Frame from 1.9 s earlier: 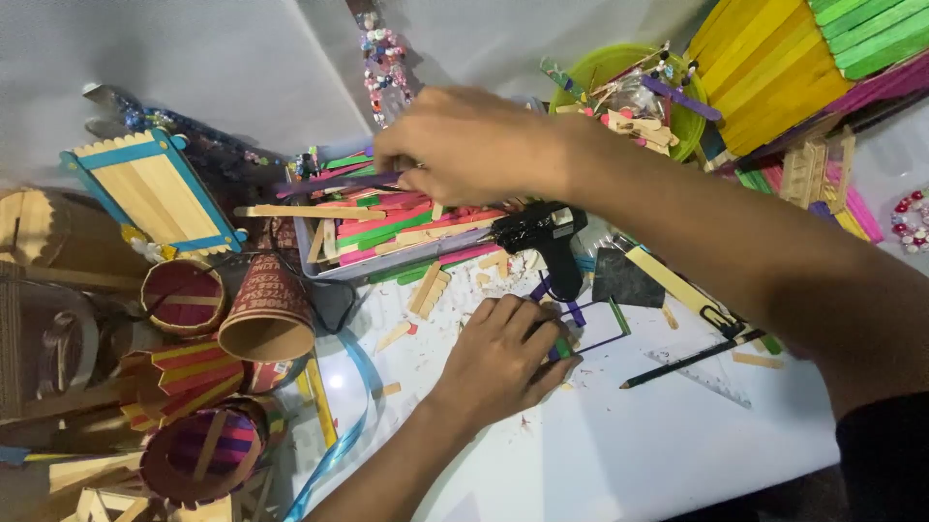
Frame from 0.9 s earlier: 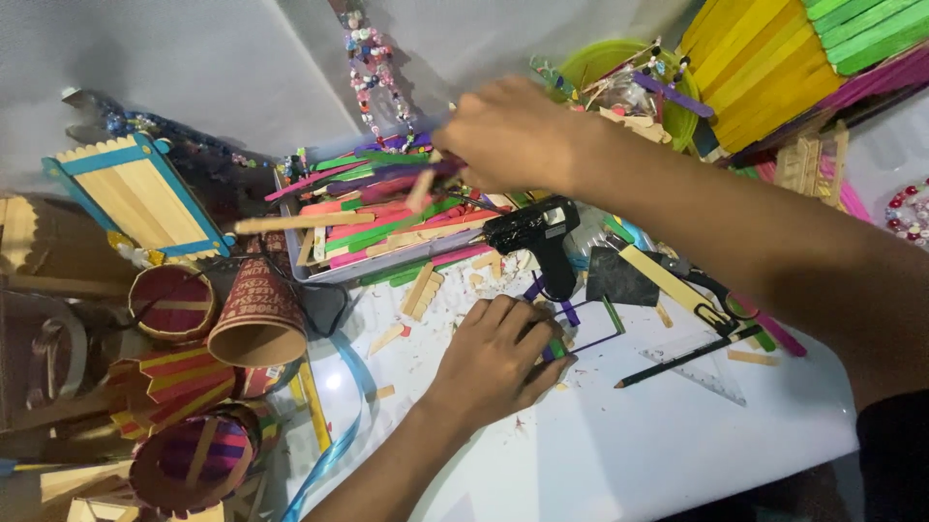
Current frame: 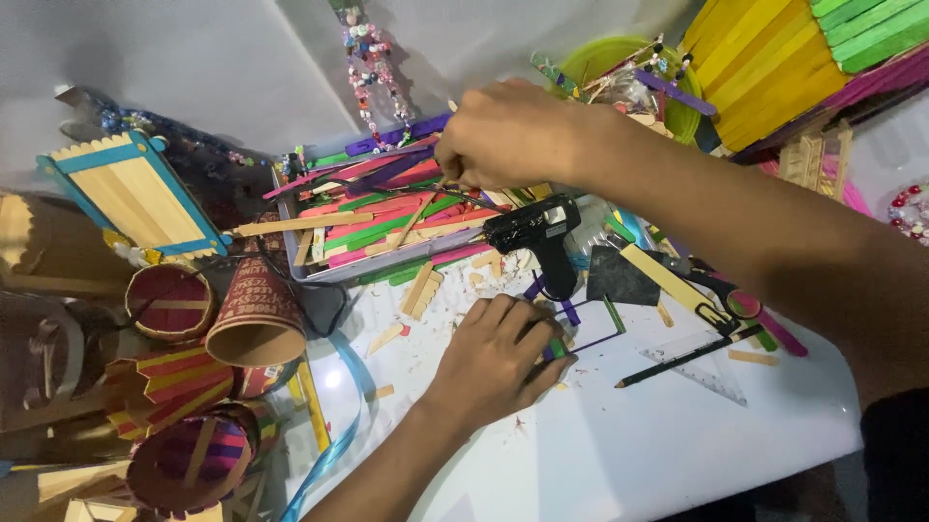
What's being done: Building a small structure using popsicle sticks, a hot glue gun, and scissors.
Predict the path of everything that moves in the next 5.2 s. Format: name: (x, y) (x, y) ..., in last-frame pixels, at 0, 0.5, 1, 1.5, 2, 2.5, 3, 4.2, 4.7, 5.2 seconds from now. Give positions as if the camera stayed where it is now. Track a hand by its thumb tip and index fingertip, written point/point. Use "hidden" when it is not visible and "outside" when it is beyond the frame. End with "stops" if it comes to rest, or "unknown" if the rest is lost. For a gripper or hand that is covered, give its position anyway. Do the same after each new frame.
small purple and green stick frame: (585, 326) (585, 326) (585, 326) (585, 326) (585, 326) (585, 326) (573, 319) (557, 312) (529, 307) (520, 318)
long purple popsicle stick: hidden hidden hidden (386, 147) (469, 110) (595, 261) (661, 303) (591, 345) (599, 364) (607, 384)
black sandpaper square: (621, 277) (621, 277) (621, 277) (621, 277) (621, 277) (621, 277) (621, 277) (621, 267) (630, 332) (611, 368)
left hand: (573, 357)/(543, 337) (570, 357)/(547, 334) (572, 359)/(545, 335) (572, 359)/(545, 335) (572, 356)/(543, 337) (579, 372)/(549, 325) (559, 368)/(540, 329) (575, 359)/(556, 358) (540, 320)/(533, 317) (581, 389)/(571, 403)
right hand: (472, 166)/(460, 177) (451, 161)/(440, 162) (452, 148)/(429, 151) (451, 172)/(433, 139) (532, 85)/(519, 71) (664, 239)/(657, 218) (698, 238)/(688, 223) (623, 341)/(603, 297) (650, 360)/(611, 319) (647, 314)/(616, 295)

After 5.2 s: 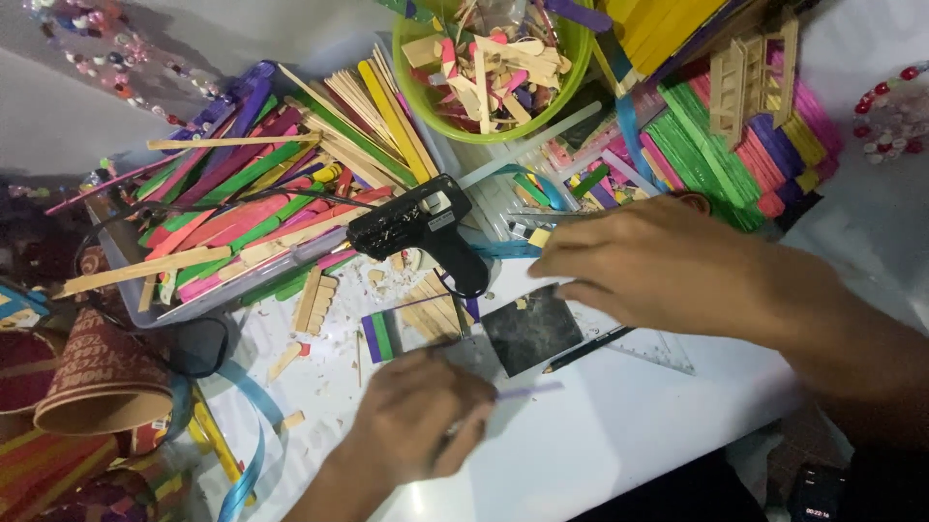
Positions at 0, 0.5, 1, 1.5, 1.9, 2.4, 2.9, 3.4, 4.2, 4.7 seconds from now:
small purple and green stick frame: (414, 325) (414, 325) (414, 325) (412, 327) (411, 328) (403, 319) (392, 319) stops
long purple popsicle stick: (511, 393) (536, 390) (532, 388) (419, 309) (414, 293) (404, 286) (385, 295) stops
short purple stick piece: (472, 306) (472, 306) (467, 302) (472, 302) (483, 307) (482, 285) (469, 338) (472, 341) (480, 334) (486, 353)
left hand: (483, 403)/(477, 416) (524, 394)/(514, 383) (520, 389)/(501, 390) (406, 322)/(383, 348) (396, 304)/(389, 324) (379, 306)/(376, 319) (471, 370)/(444, 329) (445, 351)/(438, 335) (467, 379)/(453, 380) (496, 397)/(480, 389)
right hand: (565, 291)/(531, 272) (548, 249)/(462, 266) (515, 270)/(460, 279) (487, 308)/(485, 309) (497, 299)/(479, 310) (514, 285)/(516, 286) (499, 338)/(478, 334) (495, 341)/(476, 337) (495, 339)/(464, 305) (487, 347)/(465, 310)

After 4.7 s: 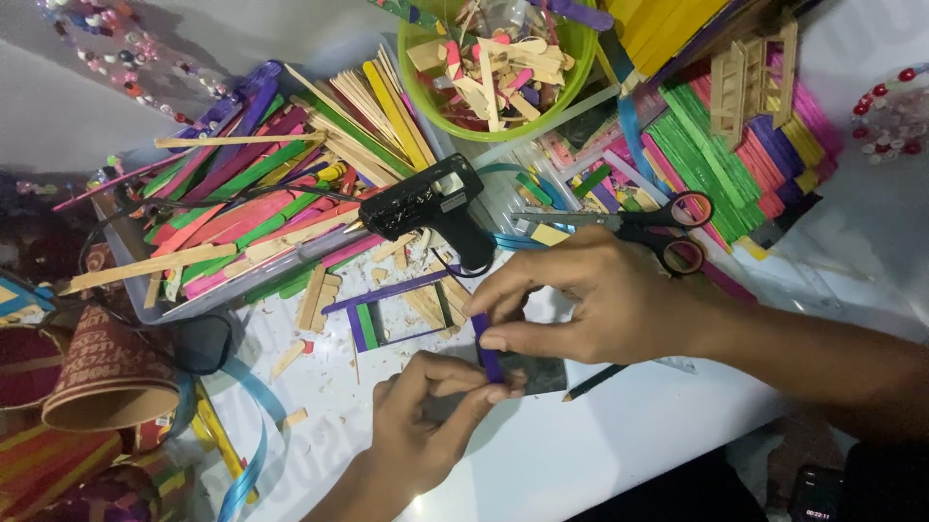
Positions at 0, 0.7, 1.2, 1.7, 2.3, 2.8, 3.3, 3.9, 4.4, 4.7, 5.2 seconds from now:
black hot glue gun: (427, 204) (427, 204) (424, 202) (556, 214) (597, 207) (552, 267) (506, 292) (519, 289) (503, 315) stops
small purple and green stick frame: (398, 316) (402, 322) (456, 351) (501, 348) (474, 307) (451, 304) (421, 304) (435, 287) (441, 287) stops
short purple stick piece: (488, 349) (526, 346) stops
left hand: (498, 393)/(482, 385) (395, 353)/(377, 301) (454, 382)/(433, 340) (485, 378)/(478, 314) (471, 349)/(443, 286) (455, 340)/(414, 279) (445, 345)/(409, 273) (448, 350)/(396, 287) (456, 354)/(406, 304) stops
right hand: (489, 342)/(468, 306) (512, 351)/(516, 328) (457, 260)/(490, 228) (532, 274)/(512, 220) (542, 239)/(553, 208) (544, 289)/(517, 255) (524, 320)/(499, 276) (530, 309)/(511, 276) (503, 291)/(509, 299) stops

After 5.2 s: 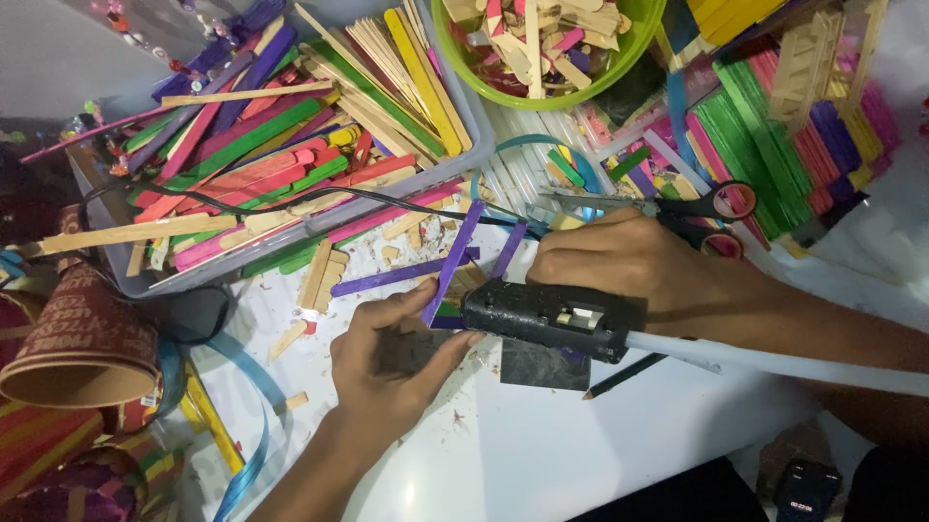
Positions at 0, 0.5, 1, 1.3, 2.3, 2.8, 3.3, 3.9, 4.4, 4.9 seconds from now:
black hot glue gun: (549, 318) (549, 317) (549, 317) (550, 316) (551, 314) (551, 308) (554, 303) (551, 307) (553, 306) (561, 296)
right hand: (540, 287)/(544, 294) (545, 292)/(547, 294) (545, 289)/(550, 294) (547, 287)/(554, 294) (543, 277)/(552, 288) (541, 274)/(555, 287) (545, 283)/(554, 286) (542, 274)/(557, 290) (547, 283)/(548, 280) (546, 319)/(551, 275)

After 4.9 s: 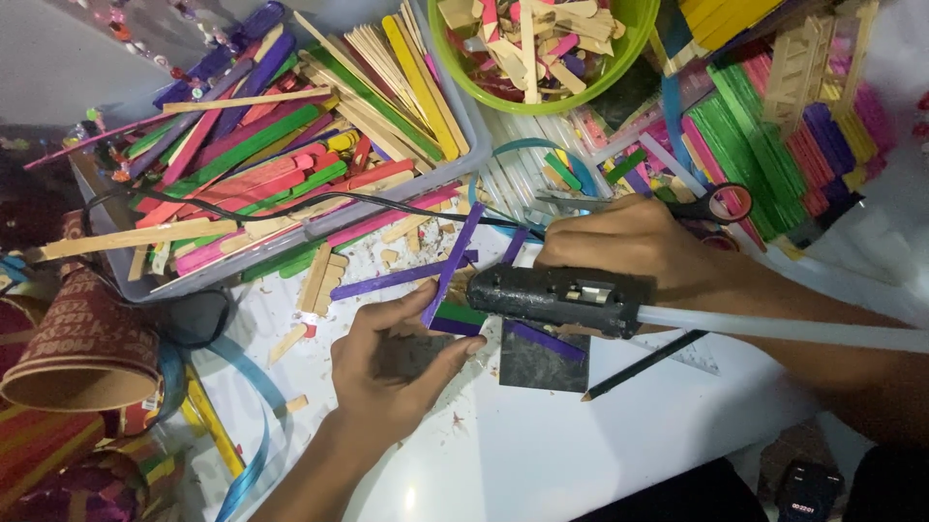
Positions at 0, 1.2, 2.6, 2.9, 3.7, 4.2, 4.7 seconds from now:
small purple and green stick frame: (472, 274) (473, 275) (470, 278) (442, 261) stops
left hand: (475, 352)/(426, 292) (475, 352)/(429, 292) (475, 356)/(426, 287) (442, 334)/(386, 261) stops
right hand: (542, 321)/(548, 277) (541, 282)/(550, 283) (537, 317)/(550, 276) (543, 316)/(553, 281) (539, 315)/(560, 293) (551, 300)/(557, 291) (551, 309)/(570, 293)

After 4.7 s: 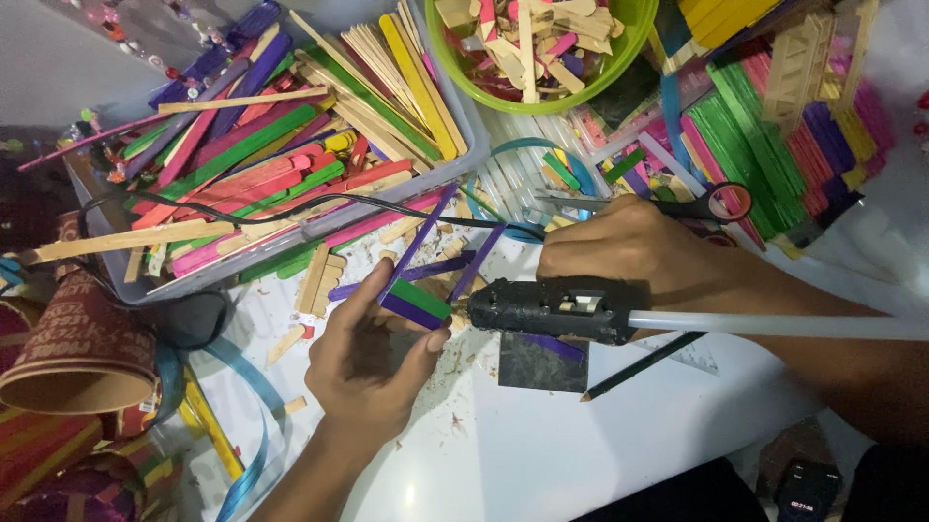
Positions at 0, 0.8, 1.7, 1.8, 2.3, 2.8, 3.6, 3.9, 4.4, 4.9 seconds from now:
black hot glue gun: (553, 307) (556, 301) (555, 301) (555, 300) (557, 305) (559, 306) (560, 297) (584, 254) (570, 193) (469, 182)
small purple and green stick frame: (440, 262) (437, 262) (436, 262) (436, 262) (434, 261) (433, 260) (439, 263) (445, 267) (469, 298) (467, 325)
left hand: (441, 336)/(379, 268) (439, 336)/(375, 268) (438, 335)/(374, 269) (438, 335)/(374, 269) (437, 335)/(373, 268) (436, 334)/(373, 268) (436, 337)/(378, 270) (434, 335)/(383, 260) (438, 362)/(401, 297) (426, 395)/(382, 337)
right hand: (549, 310)/(569, 294) (549, 300)/(570, 287) (545, 300)/(571, 288) (552, 300)/(564, 284) (554, 279)/(564, 284) (548, 279)/(566, 281) (542, 268)/(568, 276) (565, 278)/(558, 243) (553, 231)/(550, 184) (486, 231)/(504, 218)

